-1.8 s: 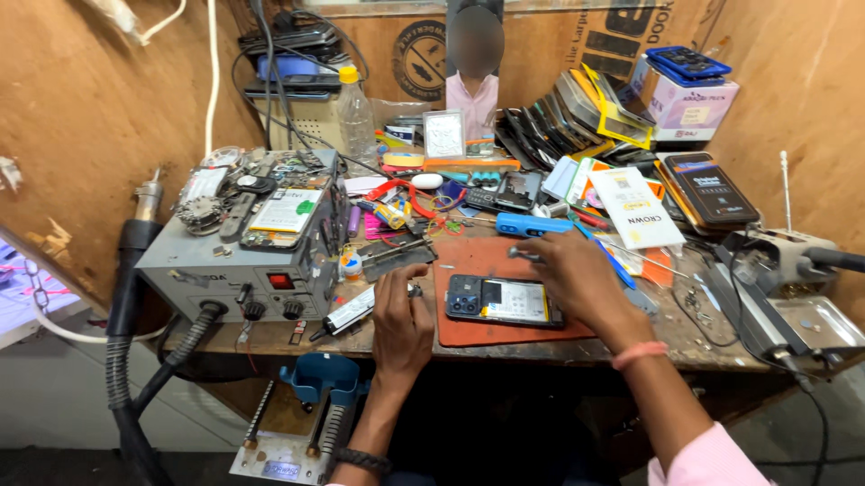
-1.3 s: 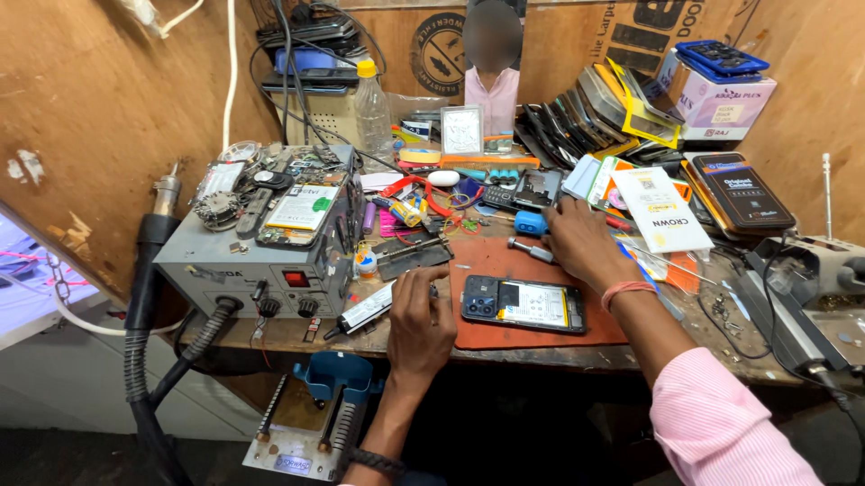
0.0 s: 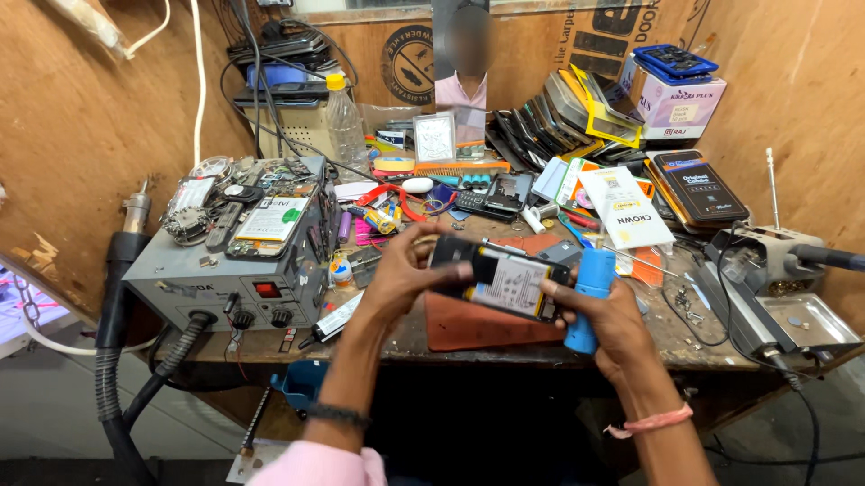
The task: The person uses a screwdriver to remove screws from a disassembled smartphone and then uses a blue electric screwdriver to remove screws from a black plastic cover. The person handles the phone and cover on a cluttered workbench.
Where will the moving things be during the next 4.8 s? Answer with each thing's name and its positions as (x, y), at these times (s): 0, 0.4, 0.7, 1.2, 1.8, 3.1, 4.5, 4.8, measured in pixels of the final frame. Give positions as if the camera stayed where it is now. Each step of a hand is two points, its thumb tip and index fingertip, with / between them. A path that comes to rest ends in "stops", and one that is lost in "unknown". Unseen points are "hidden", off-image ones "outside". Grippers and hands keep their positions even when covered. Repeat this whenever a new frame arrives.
opened black smartphone with exposed battery: (499, 278) (470, 274) (466, 273) (472, 276) (472, 278) stops
blue electric screwdriver: (589, 300) (565, 347) (570, 391) (571, 421) (563, 437) (567, 436) (561, 431) (559, 430)
left hand: (465, 272)/(454, 235) (472, 258)/(485, 237) (464, 259)/(488, 241) (470, 263)/(497, 245) (471, 264)/(498, 244) (472, 262)/(498, 243) (477, 267)/(502, 246) (478, 267)/(505, 249)
right hand: (546, 289)/(569, 278) (546, 322)/(545, 321) (558, 384)/(567, 372) (566, 386)/(560, 387) (561, 393)/(553, 394) (565, 395)/(562, 392) (559, 391)/(555, 390) (558, 389)/(554, 386)

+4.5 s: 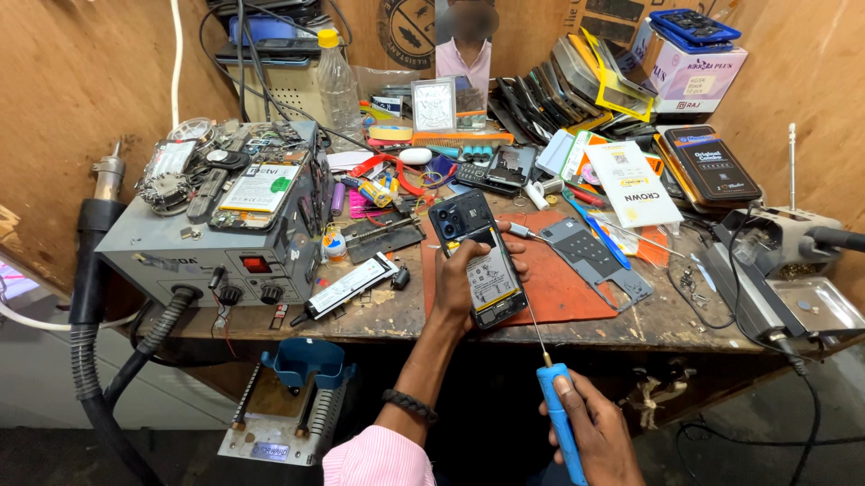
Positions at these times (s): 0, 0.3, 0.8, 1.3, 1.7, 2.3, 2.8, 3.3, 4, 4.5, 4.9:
opened black smartphone with exposed battery: (478, 258) (481, 260) (481, 261) (486, 265) (488, 266) (495, 268) (495, 268) (497, 273) stops
blue electric screwdriver: (562, 418) (560, 418) (557, 410) (560, 394) (559, 356) (588, 307) (589, 306) (589, 308) (599, 308) stops
left hand: (480, 246)/(507, 225) (481, 247)/(510, 227) (483, 248)/(513, 228) (486, 251)/(518, 232) (491, 254)/(524, 233) (496, 258)/(525, 252) (497, 258)/(525, 256) (501, 262)/(530, 264) stops
right hand: (560, 377)/(554, 374) (559, 374)/(553, 369) (554, 366)/(547, 360) (549, 351)/(547, 350) (541, 321)/(547, 325) (562, 295)/(578, 270) (567, 300)/(577, 276) (566, 304)/(576, 276) (578, 311)/(586, 279) (575, 305)/(587, 274) (576, 303)/(591, 271)

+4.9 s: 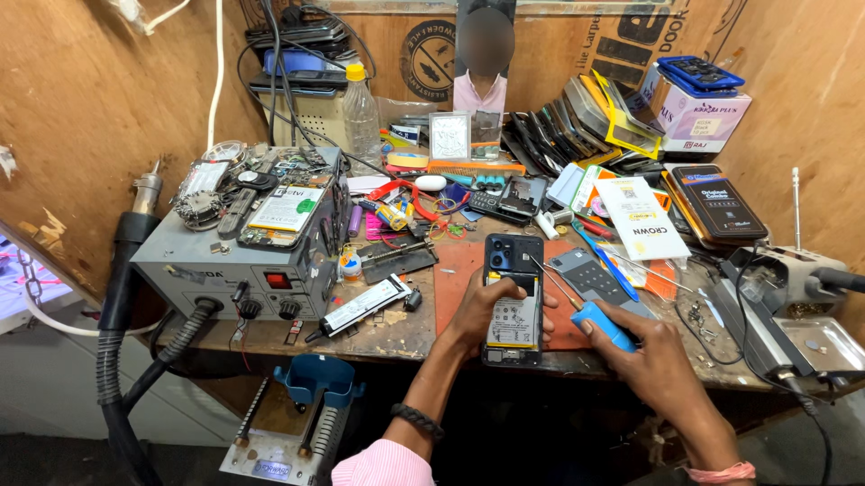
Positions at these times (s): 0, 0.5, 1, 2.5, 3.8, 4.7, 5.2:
opened black smartphone with exposed battery: (514, 300) (497, 283) (492, 283) (490, 281) stops
blue electric screwdriver: (610, 331) (552, 380) (531, 387) (523, 377) (518, 377) (522, 354) (516, 344)
left hand: (515, 291)/(540, 289) (441, 239)/(525, 247) (439, 239)/(520, 247) (436, 240)/(519, 247) (427, 241)/(512, 244) (438, 241)/(510, 248) (438, 241)/(513, 247)
right hand: (584, 328)/(599, 298) (528, 364)/(547, 349) (507, 371)/(522, 357) (504, 370)/(519, 343) (495, 362)/(510, 347) (499, 339)/(511, 324) (493, 329)/(506, 314)

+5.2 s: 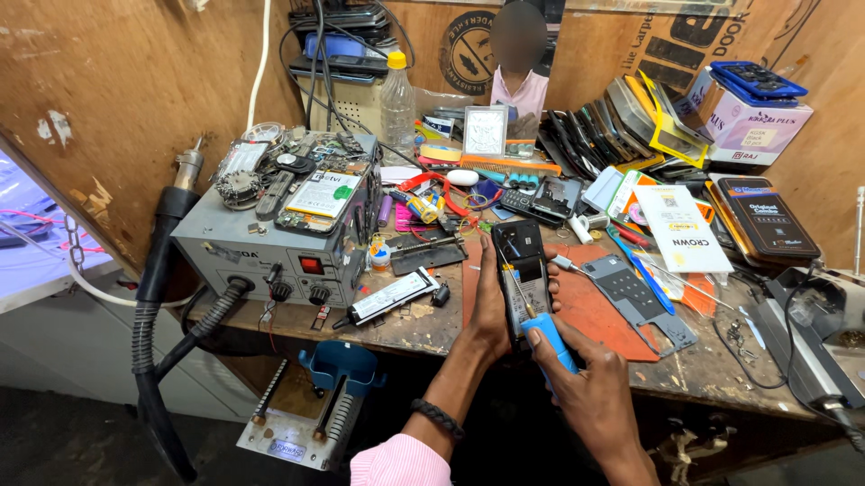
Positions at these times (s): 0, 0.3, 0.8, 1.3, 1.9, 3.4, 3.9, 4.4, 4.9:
opened black smartphone with exposed battery: (524, 279) (526, 282) (527, 281) (530, 284) (533, 284) (498, 278) (541, 293) (577, 298) (569, 302)
blue electric screwdriver: (553, 351) (551, 344) (549, 349) (564, 344) (567, 344) (559, 225) (575, 237) stops
left hand: (476, 238)/(553, 251) (480, 240)/(555, 253) (481, 240)/(558, 253) (482, 240)/(558, 254) (486, 240)/(564, 254) (468, 256)/(498, 231) (526, 268)/(535, 259) (513, 244)/(542, 259) (508, 251)/(524, 266)
right hand: (529, 334)/(541, 319) (527, 325)/(539, 311) (529, 322)/(539, 306) (547, 313)/(552, 301) (549, 317)/(555, 303) (540, 235)/(548, 205) (552, 300)/(542, 301) (595, 294)/(582, 287) (613, 294)/(589, 294)

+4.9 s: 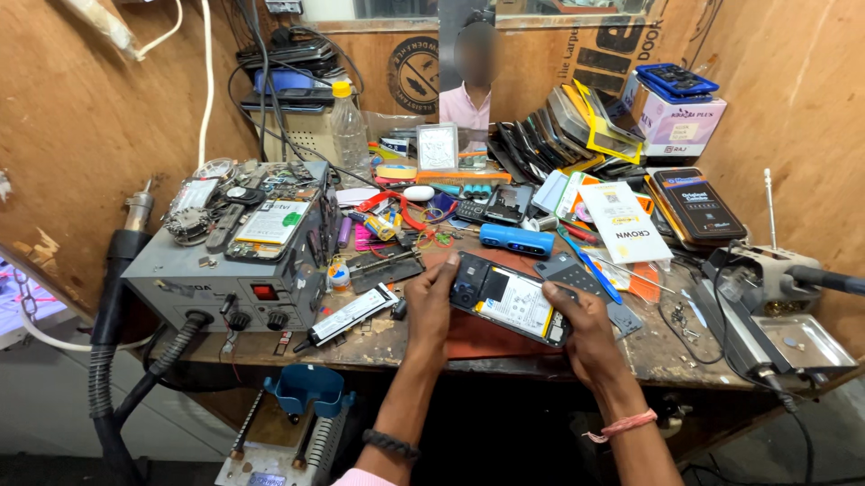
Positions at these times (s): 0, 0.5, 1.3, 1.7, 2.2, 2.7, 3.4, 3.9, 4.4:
opened black smartphone with exposed battery: (511, 300) (481, 315) (504, 316) stops
blue electric screwdriver: (516, 239) (516, 239) (516, 239) (511, 233) (593, 201) (628, 283) (640, 299) (603, 297) (595, 303)
dark gray plastic phone cover: (587, 288) (587, 288) (587, 288) (573, 281) (568, 269) (561, 245) (581, 247) (487, 259) (488, 335)
left hand: (453, 258)/(470, 271) (437, 287)/(446, 292) (493, 242)/(493, 247) (588, 289)/(544, 256) (553, 240)/(530, 239) (505, 219)/(509, 236) (495, 227)/(489, 210) (445, 238)/(451, 238) (470, 318)/(465, 313)
right hand: (552, 289)/(533, 291) (486, 364)/(506, 284) (550, 289)/(556, 278) (512, 236)/(516, 215) (587, 198)/(589, 208) (583, 268)/(599, 266) (614, 272)/(622, 265) (592, 281)/(582, 276) (556, 294)/(571, 294)

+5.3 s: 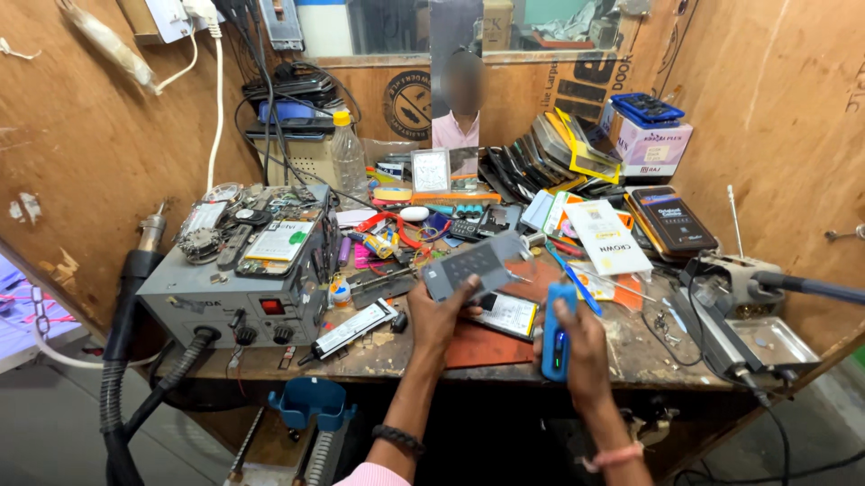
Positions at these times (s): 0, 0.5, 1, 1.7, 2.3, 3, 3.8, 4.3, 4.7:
blue electric screwdriver: (558, 331) (527, 363) (501, 360) (517, 366) (485, 352) (484, 354) stops
dark gray plastic phone cover: (476, 267) (478, 273) (479, 283) (463, 288) (495, 274) stops
left hand: (472, 276)/(462, 266) (465, 276)/(469, 270) (454, 273)/(456, 278) (453, 276)/(453, 269) (456, 278)/(465, 264) (449, 274)/(464, 266) (446, 276)/(466, 273) (451, 276)/(466, 270) (444, 278)/(459, 268)
right hand: (562, 301)/(547, 308) (512, 328)/(509, 343) (482, 329)/(484, 344) (504, 327)/(502, 345) (471, 317)/(470, 332) (470, 319)/(467, 336) (467, 322)/(464, 340) (470, 321)/(468, 343) (475, 323)/(469, 346)

